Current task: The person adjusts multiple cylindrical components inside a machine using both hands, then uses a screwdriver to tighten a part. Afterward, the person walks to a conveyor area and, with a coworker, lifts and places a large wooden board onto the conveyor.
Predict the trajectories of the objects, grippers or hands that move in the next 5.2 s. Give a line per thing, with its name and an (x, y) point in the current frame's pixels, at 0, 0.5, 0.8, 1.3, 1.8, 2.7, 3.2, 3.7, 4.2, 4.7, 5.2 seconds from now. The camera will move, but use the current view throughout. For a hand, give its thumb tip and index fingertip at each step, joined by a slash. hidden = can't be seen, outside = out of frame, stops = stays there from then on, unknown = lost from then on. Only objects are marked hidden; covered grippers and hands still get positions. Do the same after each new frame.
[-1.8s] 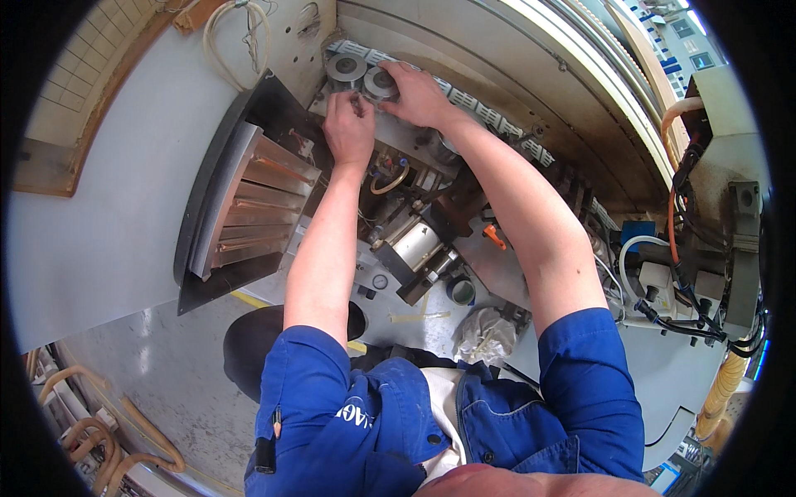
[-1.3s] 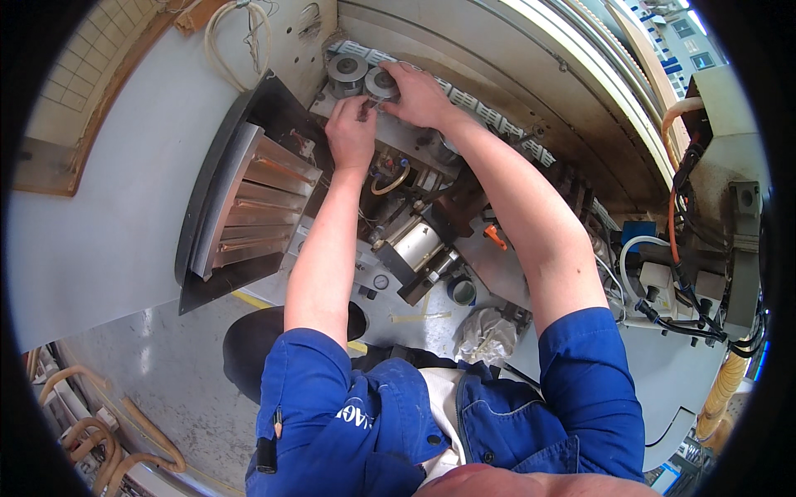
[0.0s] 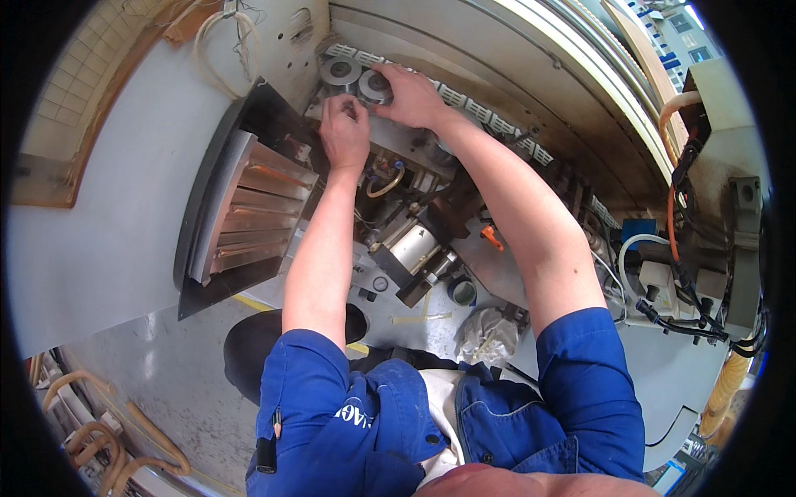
flat dark metal scraper blade: (352, 108) (351, 108) (350, 106) (351, 107) (343, 114) (354, 110) (327, 178) (257, 304) (301, 293) (323, 209) (349, 102)
thin pale strip of glue residue: hidden hidden hidden hidden hidden hidden (342, 147) (215, 308) (346, 263) hidden hidden
left hand: (359, 102)/(353, 102) (357, 101)/(353, 99) (357, 101)/(352, 99) (357, 101)/(353, 99) (346, 107)/(346, 98) (359, 102)/(356, 103) (336, 158)/(332, 163) (263, 270)/(264, 272) (323, 281)/(321, 278) (331, 218)/(330, 212) (351, 107)/(347, 107)
right hand: (375, 109)/(376, 68) (369, 103)/(368, 70) (368, 101)/(370, 71) (369, 89)/(369, 71) (374, 98)/(371, 71) (377, 92)/(370, 66) (375, 86)/(369, 65) (370, 87)/(363, 66) (369, 88)/(362, 65) (368, 95)/(362, 66) (375, 105)/(372, 67)

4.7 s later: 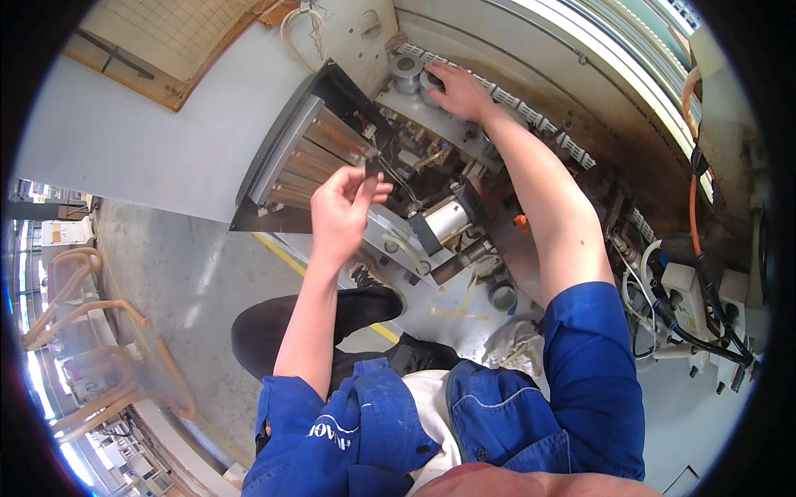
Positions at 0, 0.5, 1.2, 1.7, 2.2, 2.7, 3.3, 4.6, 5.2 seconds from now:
flat dark metal scraper blade: (372, 170) (415, 95) (419, 99) (416, 99) (415, 99) (411, 104) (412, 103) (422, 99) (423, 97)
left hand: (376, 178)/(378, 175) (416, 100)/(413, 100) (422, 104)/(416, 104) (421, 104)/(414, 102) (418, 106)/(409, 99) (417, 105)/(407, 103) (417, 101)/(413, 99) stops
right hand: (431, 91)/(428, 65) (438, 101)/(436, 67) (434, 103)/(438, 69) (432, 103)/(443, 73) (431, 103)/(443, 72) (430, 102)/(445, 75) (431, 102)/(445, 76) (434, 102)/(429, 69) (435, 96)/(443, 69)

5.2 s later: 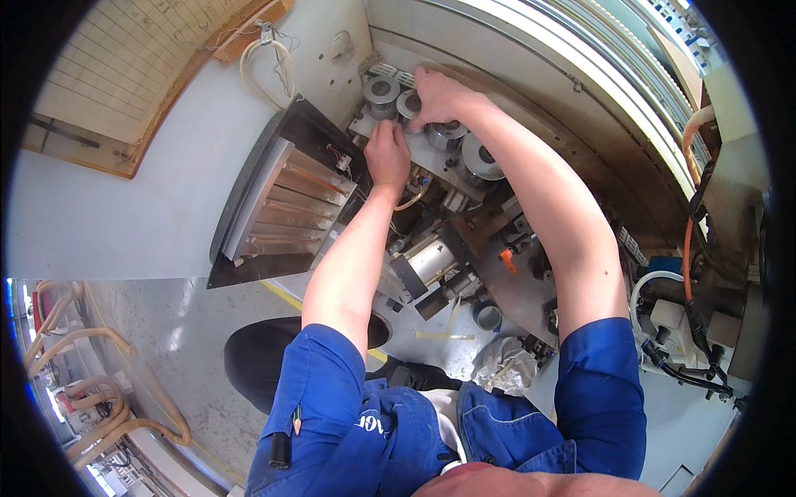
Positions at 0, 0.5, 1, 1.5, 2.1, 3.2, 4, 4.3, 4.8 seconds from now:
flat dark metal scraper blade: (399, 122) (398, 123) (399, 121) (398, 121) (398, 121) (368, 157) (375, 151) (381, 139) (380, 140)
left hand: (399, 127)/(395, 127) (399, 128)/(395, 126) (399, 129)/(395, 126) (399, 128)/(395, 126) (399, 127)/(394, 125) (392, 167)/(392, 177) (384, 149)/(382, 154) stops
right hand: (413, 120)/(420, 89) (418, 125)/(425, 95) (416, 130)/(422, 99) (412, 129)/(414, 94) (419, 125)/(424, 100) (391, 168)/(385, 159) (411, 106)/(414, 113) (388, 104)/(378, 70) (373, 99)/(394, 75)

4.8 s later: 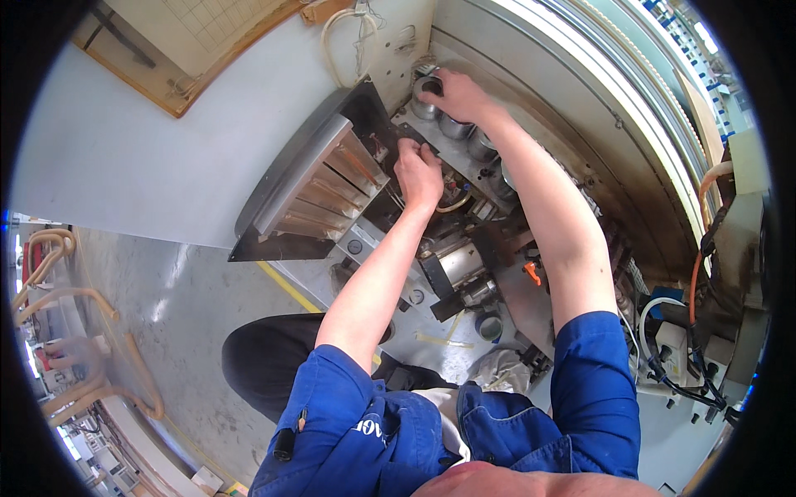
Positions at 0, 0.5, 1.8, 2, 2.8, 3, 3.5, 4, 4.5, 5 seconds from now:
flat dark metal scraper blade: (419, 139) (416, 118) (412, 107) hidden hidden hidden hidden hidden hidden hidden
left hand: (425, 145)/(421, 150) (422, 123)/(415, 123) (415, 113)/(412, 111) stops
right hand: (418, 98)/(440, 78) (423, 105)/(433, 76) (423, 111)/(433, 85) (423, 110)/(436, 92) (425, 113)/(430, 89) (423, 114)/(420, 85) (427, 112)/(427, 89) (422, 111)/(436, 96) (432, 113)/(424, 87) (421, 110)/(437, 93)

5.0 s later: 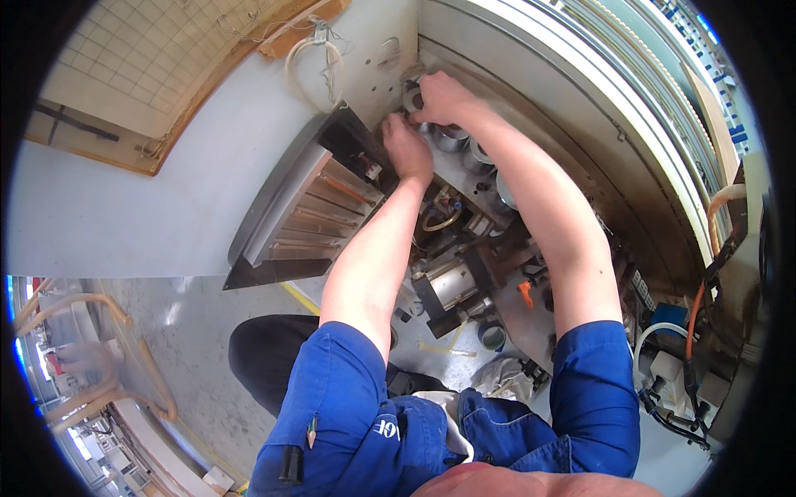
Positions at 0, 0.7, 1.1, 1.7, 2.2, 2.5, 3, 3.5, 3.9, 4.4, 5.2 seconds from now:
flat dark metal scraper blade: hidden hidden hidden hidden hidden hidden hidden hidden (393, 167) (376, 209) (396, 158)
left hand: (407, 126)/(405, 122) (407, 123)/(405, 121) (408, 123)/(404, 122) (408, 122)/(404, 121) (407, 124)/(404, 123) (407, 125)/(403, 123) (408, 124)/(398, 112) (412, 128)/(403, 127) (397, 176)/(396, 167) (384, 212)/(384, 209) (406, 162)/(403, 169)
right hand: (415, 122)/(431, 102) (418, 120)/(430, 102) (424, 122)/(422, 96) (415, 120)/(430, 103) (419, 122)/(431, 103) (427, 122)/(426, 100) (421, 126)/(412, 86) (421, 126)/(418, 83) (420, 125)/(416, 86) (415, 105)/(426, 84) (416, 102)/(437, 89)

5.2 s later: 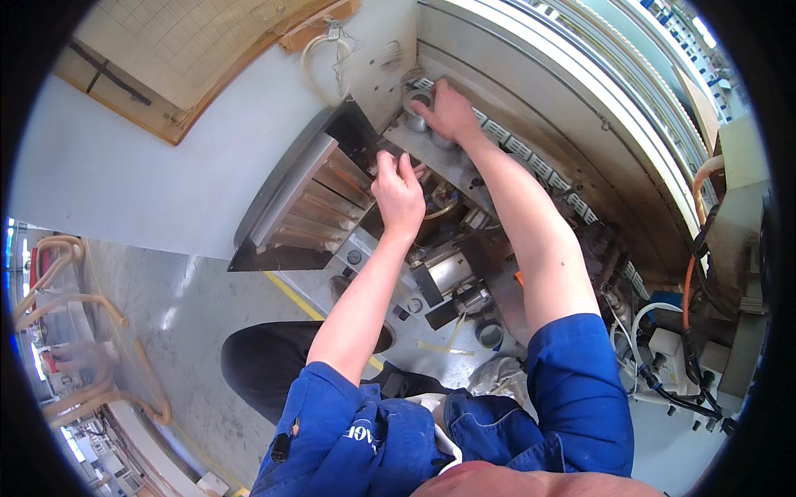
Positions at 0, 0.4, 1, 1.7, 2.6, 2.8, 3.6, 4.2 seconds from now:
flat dark metal scraper blade: (396, 154) (403, 141) (406, 119) hidden hidden hidden (445, 142) (510, 321)
left hand: (405, 158)/(402, 165) (411, 143)/(404, 150) (405, 122)/(400, 118) (405, 120)/(402, 120) (405, 120)/(402, 118) (403, 121)/(401, 116) (449, 165)/(444, 161) (504, 331)/(502, 323)
right hand: (415, 104)/(435, 92) (413, 104)/(429, 91) (410, 113)/(427, 92) (420, 120)/(422, 100) (421, 121)/(424, 95) (422, 122)/(409, 92) (447, 365)/(443, 356) (508, 377)/(509, 370)

